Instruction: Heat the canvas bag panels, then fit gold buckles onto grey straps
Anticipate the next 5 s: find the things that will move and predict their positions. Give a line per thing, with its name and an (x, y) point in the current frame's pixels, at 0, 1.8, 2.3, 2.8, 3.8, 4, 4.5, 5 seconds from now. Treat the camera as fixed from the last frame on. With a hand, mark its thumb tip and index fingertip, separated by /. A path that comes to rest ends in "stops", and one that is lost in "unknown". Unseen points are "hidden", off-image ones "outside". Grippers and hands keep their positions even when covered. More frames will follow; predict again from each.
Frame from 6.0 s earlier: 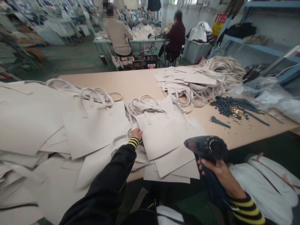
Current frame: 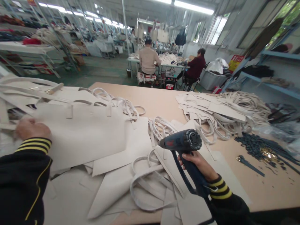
dark blue heat gun: (183, 143) (273, 217) (218, 140) (199, 138) (243, 219) (265, 203) (220, 202) (230, 142)
cream bag panel with handle: (82, 134) (110, 121) hidden hidden hidden hidden hidden hidden
cream bag panel with buckle: hidden (179, 160) (179, 160) (179, 160) (184, 159) (187, 157) (184, 153) (180, 150)
right hand: (184, 154)/(180, 154) outside/(256, 224) (214, 146)/(212, 149) (196, 147)/(194, 151) outside (258, 211)/(250, 210) outside (225, 150)/(219, 152)

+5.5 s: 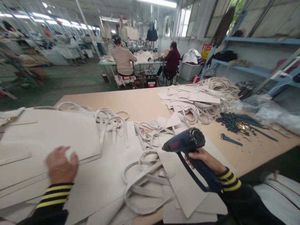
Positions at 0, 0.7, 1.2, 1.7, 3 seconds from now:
dark blue heat gun: (185, 142) outside outside (214, 146) (250, 215)
cream bag panel with handle: (187, 181) (212, 109) (196, 173) (187, 181) (197, 178)
left hand: (87, 153)/(93, 146) (188, 107)/(188, 109) (166, 173)/(169, 175) (158, 177)/(158, 170) (164, 160)/(163, 160)
right hand: (189, 152)/(186, 152) outside outside (210, 154)/(208, 157) outside

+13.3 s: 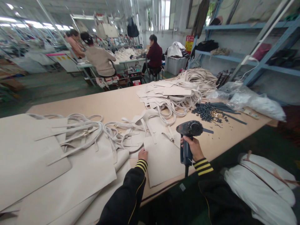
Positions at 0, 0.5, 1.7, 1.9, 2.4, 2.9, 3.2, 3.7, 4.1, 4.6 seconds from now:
dark blue heat gun: (189, 131) (190, 192) (179, 133) (184, 134) (199, 142) (217, 148) (190, 142) (168, 139) (161, 132) (190, 142)
cream bag panel with buckle: (165, 157) (165, 156) (121, 153) (108, 154) (50, 158) stops
cream bag panel with buckle: hidden hidden (126, 142) (126, 142) (126, 142) (147, 136) (153, 155) (144, 161) (137, 163) (157, 156)
left hand: (148, 149)/(148, 151) (146, 148)/(145, 148) (116, 124)/(116, 126) unknown
right hand: (182, 136)/(182, 139) (187, 212)/(183, 211) (177, 140)/(176, 140) (177, 143)/(174, 140) (192, 152)/(188, 147) (210, 157)/(205, 153) (185, 153)/(184, 151) (167, 147)/(166, 151) (159, 140)/(159, 143) (186, 150)/(184, 152)

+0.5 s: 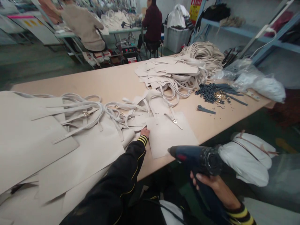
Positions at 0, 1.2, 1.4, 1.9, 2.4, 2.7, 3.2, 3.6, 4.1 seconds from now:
dark blue heat gun: (198, 160) (188, 110) (195, 109) (212, 117) (228, 122) (199, 118) (177, 116) (170, 109) (199, 119)
cream bag panel with buckle: (170, 134) (129, 129) (117, 130) (54, 133) stops
cream bag panel with buckle: hidden (140, 114) (140, 114) (140, 114) (158, 112) (163, 130) (156, 136) (151, 136) (170, 130)
left hand: (149, 127)/(149, 127) (119, 101)/(119, 103) unknown
right hand: (197, 175)/(192, 174) (186, 117)/(184, 117) (188, 118)/(184, 116) (203, 126)/(198, 122) (220, 131)/(214, 128) (195, 128)/(192, 127) (176, 124)/(174, 128) (168, 116)/(167, 120) (195, 125)/(191, 128)

